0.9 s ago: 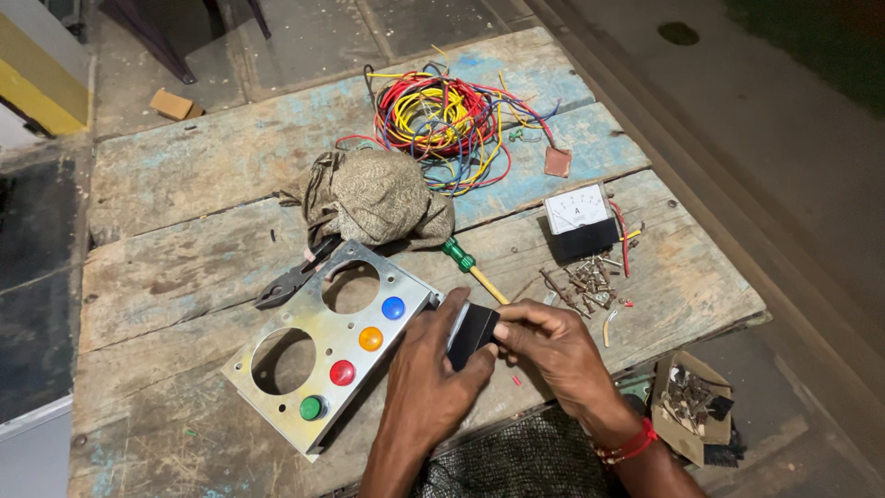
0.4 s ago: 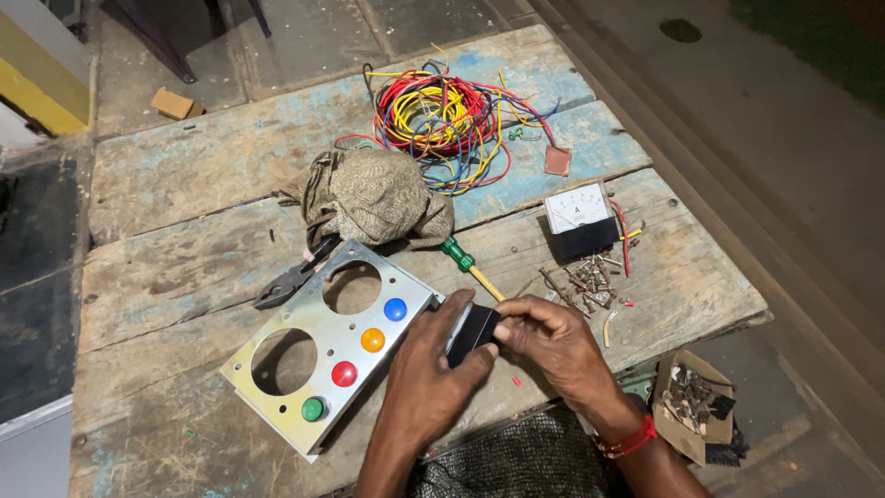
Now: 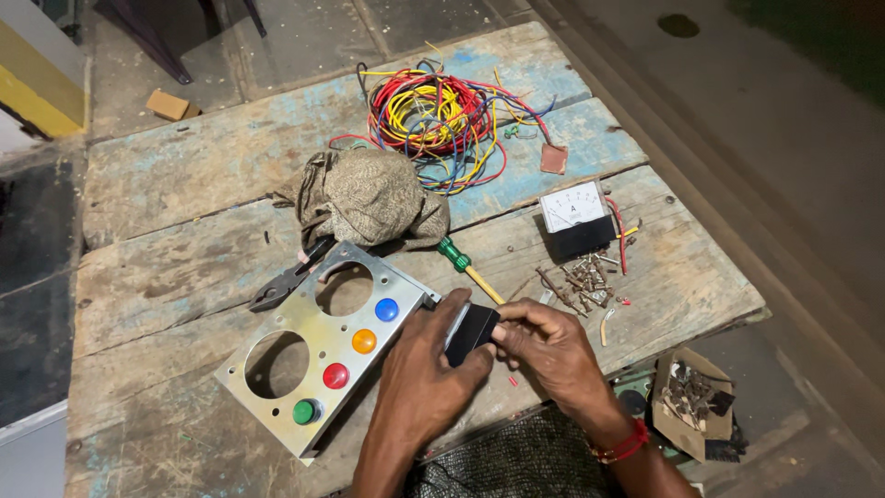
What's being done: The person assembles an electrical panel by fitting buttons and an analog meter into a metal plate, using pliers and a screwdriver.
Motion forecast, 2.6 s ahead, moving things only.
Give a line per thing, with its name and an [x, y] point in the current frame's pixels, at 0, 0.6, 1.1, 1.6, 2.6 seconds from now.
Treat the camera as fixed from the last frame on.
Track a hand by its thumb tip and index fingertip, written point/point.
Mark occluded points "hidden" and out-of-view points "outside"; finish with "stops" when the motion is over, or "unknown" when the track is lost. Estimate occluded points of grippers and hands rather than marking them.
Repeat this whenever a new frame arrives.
right hand: [500, 334]/[491, 318] [497, 336]/[489, 322] [498, 333]/[489, 314] [506, 330]/[488, 327] [512, 336]/[496, 336]

